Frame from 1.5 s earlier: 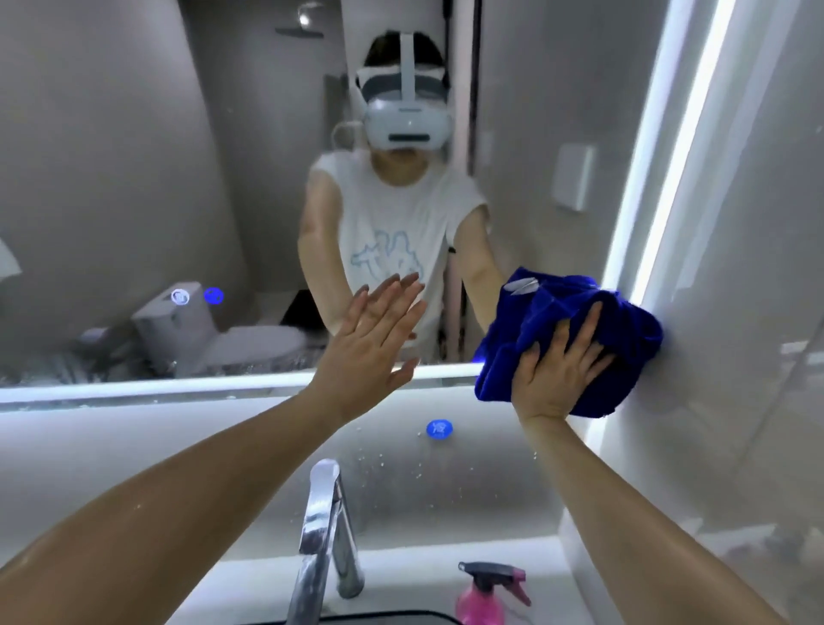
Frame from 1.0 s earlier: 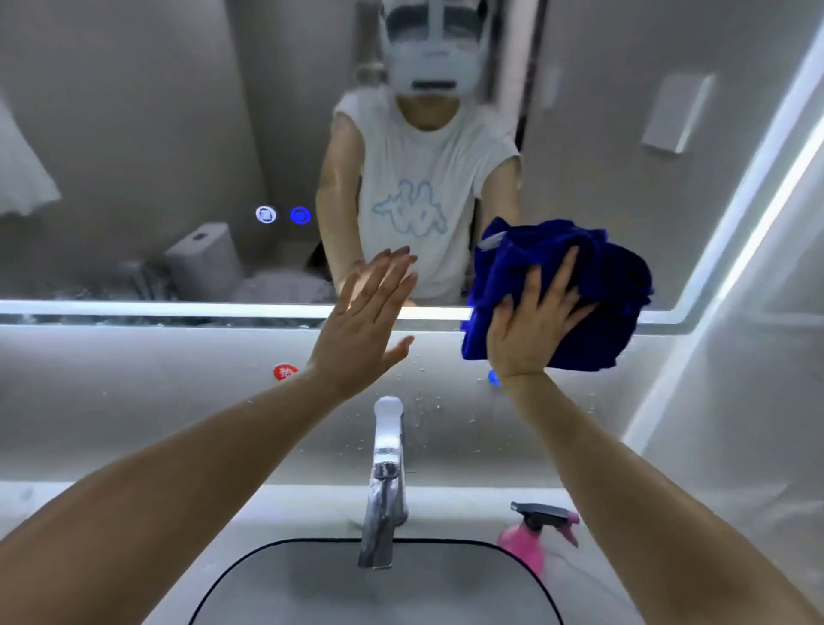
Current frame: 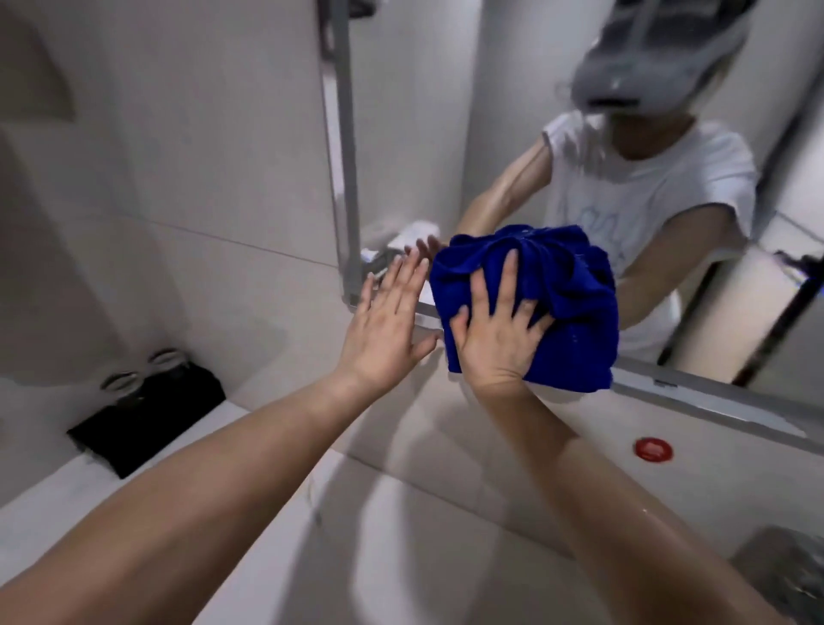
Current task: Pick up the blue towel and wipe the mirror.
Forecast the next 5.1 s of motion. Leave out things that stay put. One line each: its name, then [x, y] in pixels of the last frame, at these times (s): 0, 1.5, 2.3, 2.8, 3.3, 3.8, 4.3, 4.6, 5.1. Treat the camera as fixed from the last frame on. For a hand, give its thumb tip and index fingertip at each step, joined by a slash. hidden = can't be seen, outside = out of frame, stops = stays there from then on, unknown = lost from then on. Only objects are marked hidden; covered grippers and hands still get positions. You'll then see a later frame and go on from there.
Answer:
blue towel: [528, 307] outside outside outside hidden hidden hidden hidden outside
left hand: [436, 330]/[418, 257] [812, 479]/outside outside unknown
right hand: [472, 295]/[488, 257] outside/[802, 434] outside outside unknown

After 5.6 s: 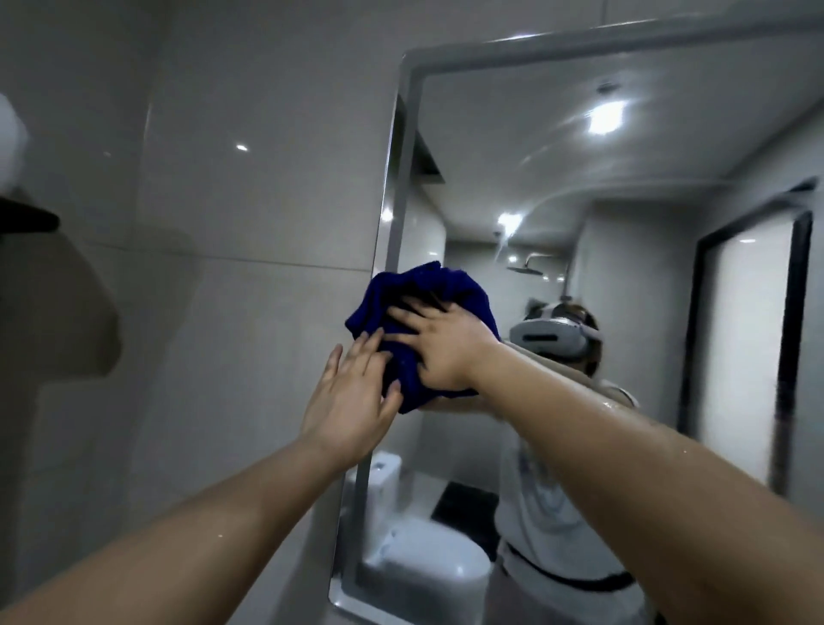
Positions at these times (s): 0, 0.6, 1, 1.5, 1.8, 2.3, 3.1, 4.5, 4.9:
blue towel: [424, 330] outside outside outside outside [562, 314] [668, 574] [807, 343] outside
left hand: [397, 371]/[393, 338] [662, 299]/[649, 234] outside outside [716, 327]/[700, 264] [458, 393]/[444, 335] [583, 528]/[564, 449] [750, 418]/[724, 342] [812, 509]/[773, 423]
right hand: [402, 359]/[377, 328] [786, 208]/[776, 142] outside outside [809, 268]/outside [527, 333]/[516, 278] outside/[671, 609] [814, 381]/[745, 339] outside

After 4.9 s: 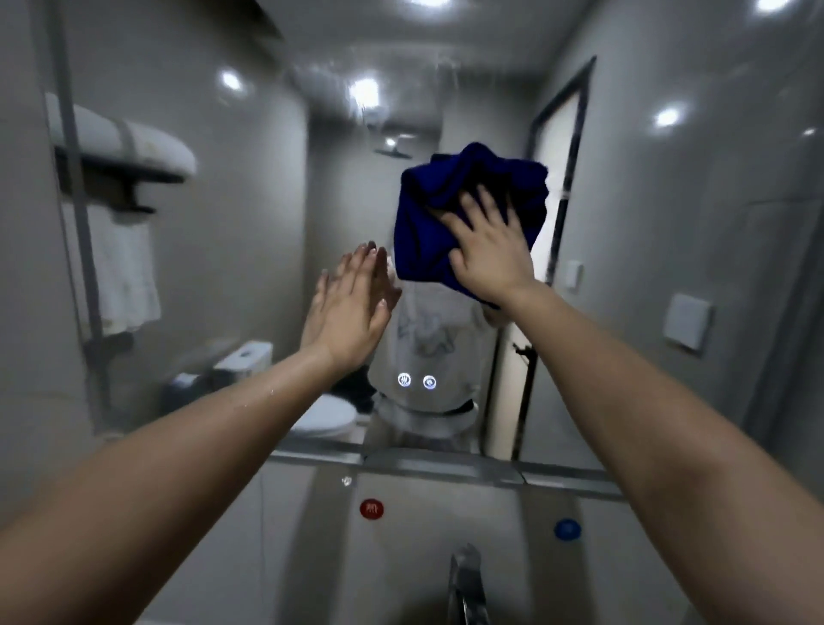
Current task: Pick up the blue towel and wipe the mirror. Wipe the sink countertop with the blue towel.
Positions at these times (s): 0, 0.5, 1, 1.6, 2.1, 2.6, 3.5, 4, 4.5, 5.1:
blue towel: [470, 219] [515, 301] [581, 245] [558, 438] [438, 584] outside outside outside outside outside
left hand: [382, 296]/[370, 243] [427, 298]/[418, 238] [418, 360]/[403, 307] [465, 477]/[450, 419] [385, 549]/[368, 487] outside outside outside outside outside
right hand: [455, 249]/[441, 209] [526, 323]/[486, 310] [559, 267]/[559, 216] [543, 443]/[534, 422] [446, 552]/[441, 546] outside outside outside outside outside

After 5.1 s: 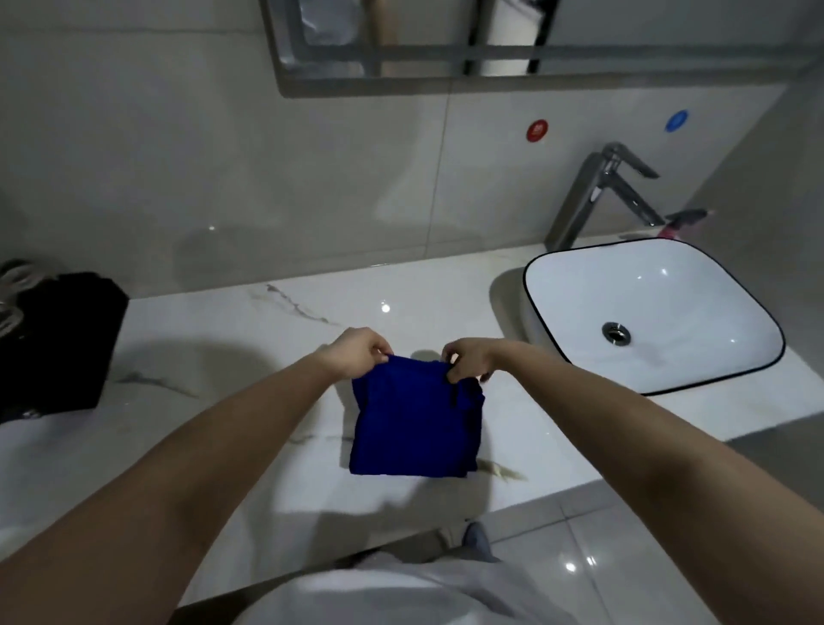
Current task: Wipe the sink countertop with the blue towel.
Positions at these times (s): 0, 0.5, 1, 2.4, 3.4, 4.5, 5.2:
blue towel: [416, 417] [412, 414] [412, 407] [427, 321] [414, 276] [429, 349] [429, 355]
left hand: [377, 354]/[391, 359] [408, 451]/[396, 398] [418, 454]/[394, 402] [438, 355]/[413, 317] [414, 306]/[400, 271] [409, 318]/[396, 300] [411, 333]/[409, 320]
right hand: [453, 378]/[444, 368] [421, 431]/[418, 402] [405, 450]/[417, 403] [429, 349]/[429, 312] [413, 295]/[419, 273] [454, 338]/[461, 313] [448, 338]/[442, 323]

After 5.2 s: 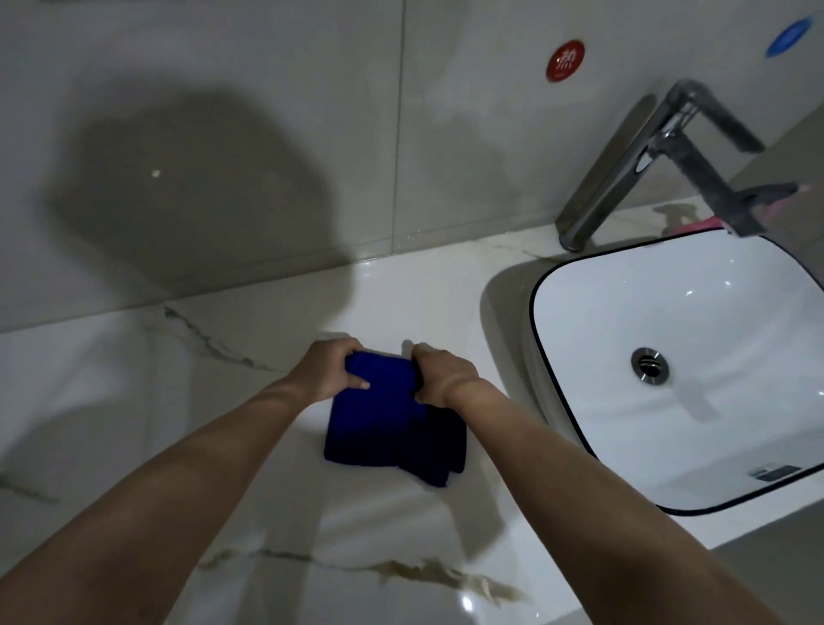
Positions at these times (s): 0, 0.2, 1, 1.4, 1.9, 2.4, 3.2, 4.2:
blue towel: [394, 416] [409, 395] [519, 243] [517, 245] [511, 250] [413, 280] [269, 324] [282, 453]
left hand: [368, 387]/[365, 365] [382, 355]/[382, 335] [474, 242]/[482, 216] [508, 271]/[520, 230] [508, 276]/[509, 243] [415, 310]/[416, 276] [276, 363]/[270, 322] [265, 510]/[287, 446]
right hand: [420, 391]/[413, 364] [442, 365]/[437, 348] [567, 221]/[554, 209] [520, 251]/[521, 233] [517, 262]/[537, 221] [422, 295]/[438, 242] [277, 341]/[263, 282] [285, 475]/[294, 404]

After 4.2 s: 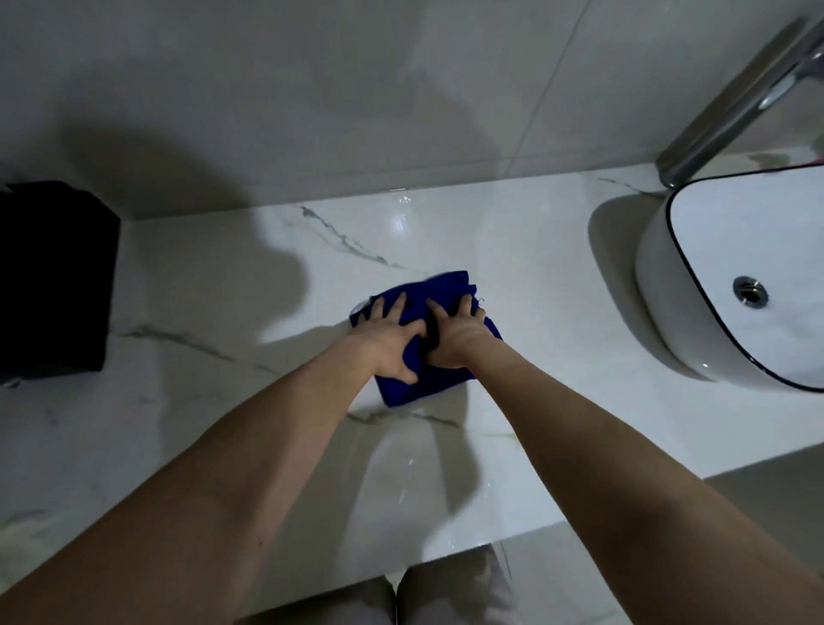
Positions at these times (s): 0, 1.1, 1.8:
blue towel: [424, 335] [549, 440] [573, 355]
left hand: [413, 380]/[424, 332] [542, 490]/[547, 437] [564, 392]/[569, 353]
right hand: [430, 352]/[432, 294] [559, 459]/[558, 390] [578, 370]/[583, 311]

